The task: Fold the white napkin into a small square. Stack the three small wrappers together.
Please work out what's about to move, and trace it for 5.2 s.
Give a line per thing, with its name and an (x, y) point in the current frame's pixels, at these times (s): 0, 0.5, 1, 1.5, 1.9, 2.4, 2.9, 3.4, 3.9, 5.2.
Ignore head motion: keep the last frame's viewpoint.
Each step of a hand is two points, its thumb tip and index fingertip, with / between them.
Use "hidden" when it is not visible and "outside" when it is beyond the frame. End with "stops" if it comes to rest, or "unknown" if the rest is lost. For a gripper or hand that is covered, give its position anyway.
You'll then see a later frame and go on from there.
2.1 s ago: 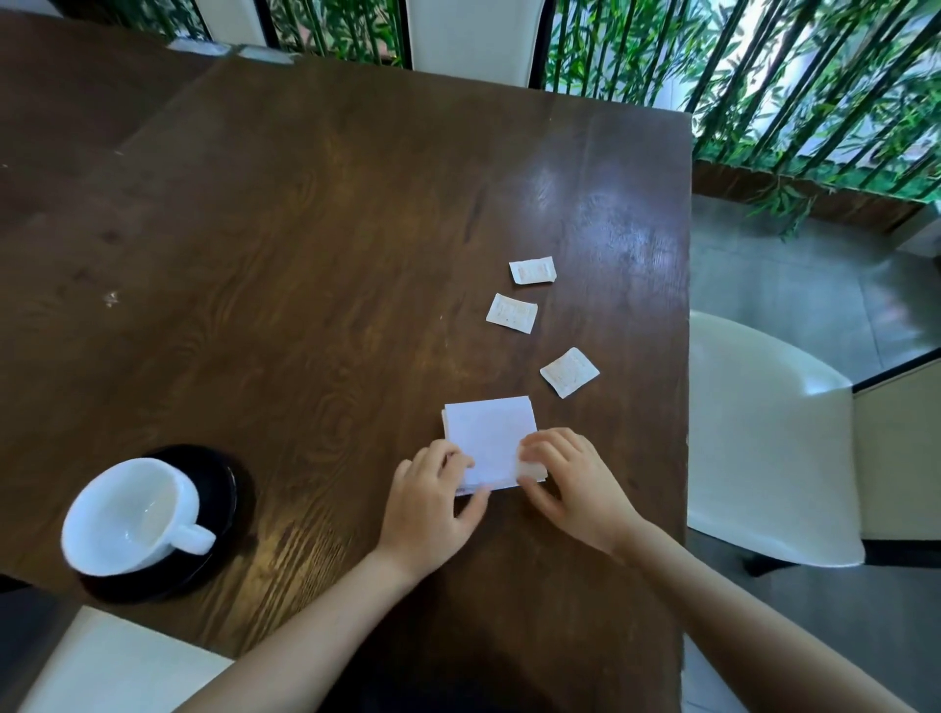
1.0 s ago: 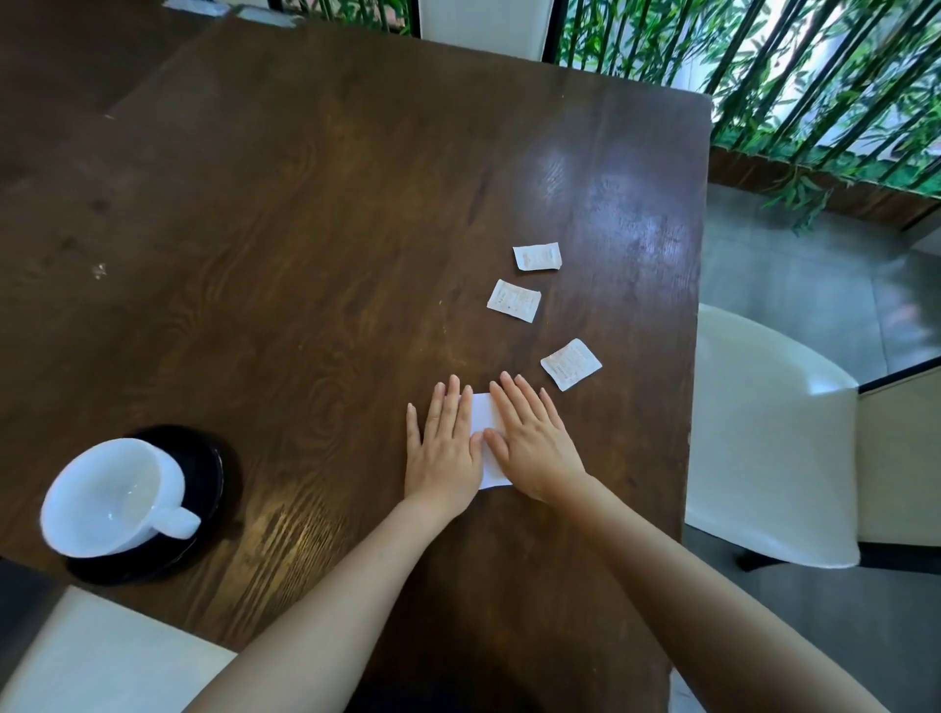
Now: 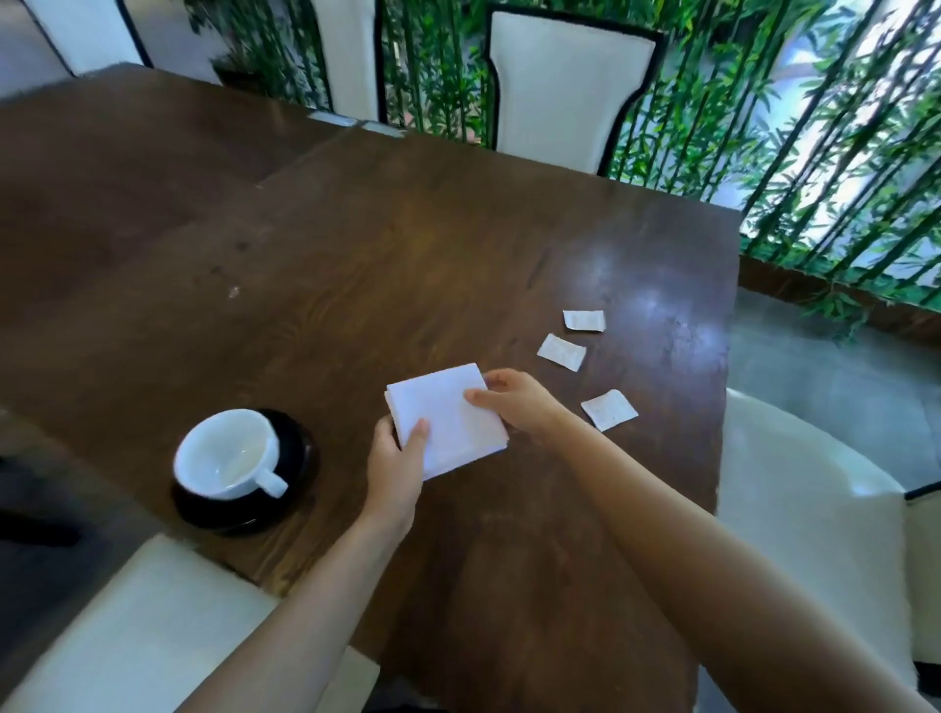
folded white napkin: (445, 419) (356, 518) (361, 523) (366, 523) (357, 494) stops
small sugar packet: (609, 410) (609, 410) (609, 410) (609, 410) (609, 410) (606, 410) (607, 414) (579, 367) (567, 361) (592, 316)
left hand: (425, 414)/(408, 409) (326, 539)/(312, 533) (342, 546)/(315, 532) (319, 525)/(299, 502) (389, 472)/(389, 470) (531, 390)/(532, 385) (600, 406)/(594, 388) (568, 358)/(570, 348) (557, 343)/(556, 333) (573, 309)/(574, 305)
right hand: (466, 389)/(469, 384) (371, 478)/(370, 473) (381, 476)/(380, 467) (385, 485)/(389, 469) (452, 472)/(460, 455) (614, 396)/(615, 387) (619, 417)/(625, 390) (595, 359)/(600, 361) (588, 350)/(590, 349) (607, 309)/(609, 308)

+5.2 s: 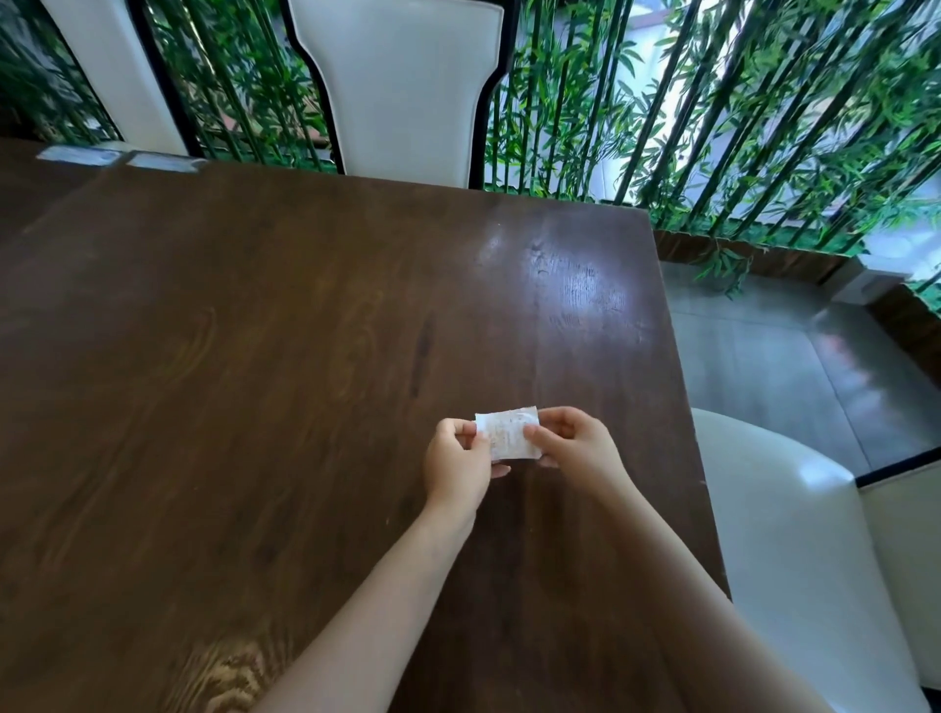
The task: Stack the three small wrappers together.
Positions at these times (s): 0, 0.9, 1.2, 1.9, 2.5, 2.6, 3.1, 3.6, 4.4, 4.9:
small sugar packet: (507, 434) (504, 440) (491, 441) (391, 591) hidden hidden hidden outside outside outside
left hand: (478, 431)/(479, 428) (478, 424)/(473, 426) (469, 372)/(506, 399) (328, 434)/(379, 398) unknown
right hand: (526, 426)/(529, 421) (521, 428)/(526, 419) (504, 458)/(500, 459) (378, 504)/(369, 499) outside unknown

